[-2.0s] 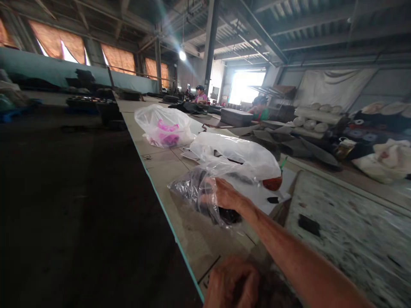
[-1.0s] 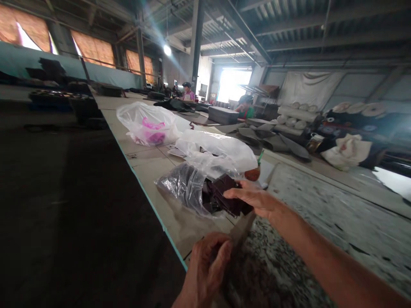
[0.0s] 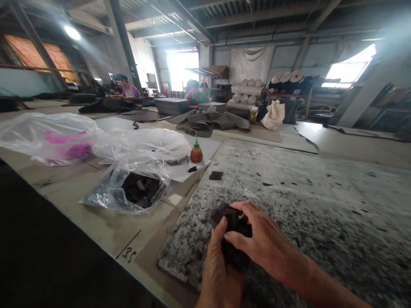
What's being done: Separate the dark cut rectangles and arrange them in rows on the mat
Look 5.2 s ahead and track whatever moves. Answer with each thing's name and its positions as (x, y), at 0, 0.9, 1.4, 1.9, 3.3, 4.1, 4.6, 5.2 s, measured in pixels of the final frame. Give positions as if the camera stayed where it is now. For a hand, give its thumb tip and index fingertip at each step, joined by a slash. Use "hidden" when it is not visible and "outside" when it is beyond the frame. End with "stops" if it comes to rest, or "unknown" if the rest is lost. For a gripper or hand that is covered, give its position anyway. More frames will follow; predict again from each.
bunch of dark cut rectangles: (232, 233) (229, 227) (228, 227) (227, 225) (190, 250) (191, 247) (193, 250) (191, 251)
dark cut rectangle: hidden hidden hidden hidden (214, 202) (214, 195) (202, 206) (204, 205)
left hand: (228, 221)/(235, 217) (227, 215)/(226, 212) (225, 219)/(224, 217) unknown
right hand: (232, 232)/(230, 211) (234, 212)/(232, 212) (233, 214)/(232, 213) (234, 212)/(237, 214) (208, 207)/(211, 206) (213, 197)/(213, 198) (205, 208)/(206, 213) (228, 218)/(227, 212)

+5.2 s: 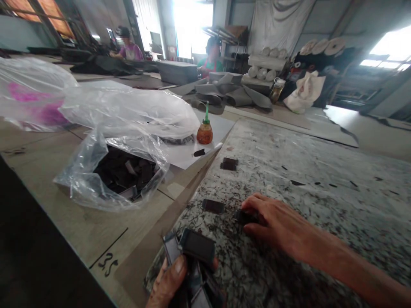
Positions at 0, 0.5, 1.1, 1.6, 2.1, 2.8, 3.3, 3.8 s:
bunch of dark cut rectangles: (193, 267) (194, 267) (196, 268) (197, 270) (200, 272) (209, 276) (211, 277) (214, 277)
dark cut rectangle: (247, 217) (236, 209) (229, 206) (234, 210) stops
left hand: (185, 251)/(181, 255) (180, 256)/(171, 263) (185, 258)/(174, 268) (186, 259)/(175, 268) (191, 253)/(187, 250) (209, 248)/(210, 246) unknown
right hand: (247, 228)/(245, 218) (236, 218)/(234, 210) (221, 210)/(221, 207) (225, 197)/(226, 193) (232, 215)/(231, 208) (252, 213)/(249, 216) (253, 214)/(254, 217) (254, 214)/(258, 217)

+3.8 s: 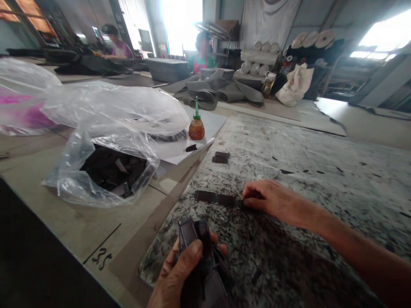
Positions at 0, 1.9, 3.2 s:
bunch of dark cut rectangles: (202, 261) hidden (281, 282)
right hand: (244, 203)/(248, 205) (275, 209)/(275, 207) (306, 215)/(305, 215)

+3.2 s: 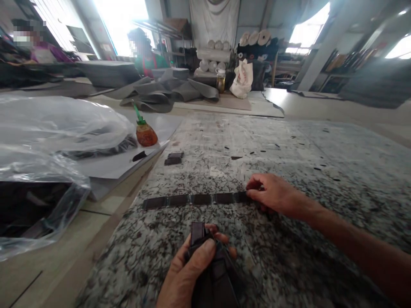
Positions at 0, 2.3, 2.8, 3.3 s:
bunch of dark cut rectangles: (212, 265) hidden hidden (253, 274)
dark cut rectangle: hidden (268, 185) (265, 193) (269, 196)
right hand: (250, 193)/(249, 194) (283, 184)/(268, 184) (279, 193)/(265, 196) (282, 194)/(264, 196)

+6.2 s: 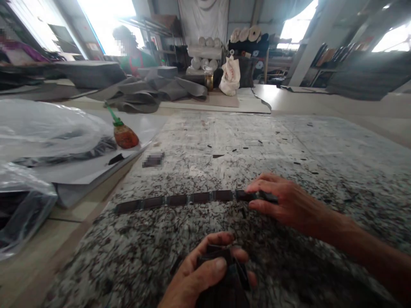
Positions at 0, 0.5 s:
bunch of dark cut rectangles: (222, 275) (217, 291)
left hand: (229, 257)/(230, 239) (220, 259)/(226, 239)
right hand: (251, 204)/(245, 196) (226, 208)/(222, 204)

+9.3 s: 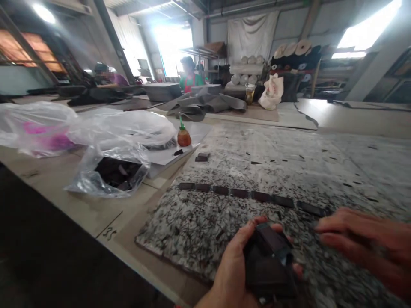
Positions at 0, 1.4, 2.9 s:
bunch of dark cut rectangles: (268, 261) (137, 259) (152, 257)
left hand: (252, 221)/(262, 219) (139, 229)/(140, 226) (160, 228)/(165, 216)

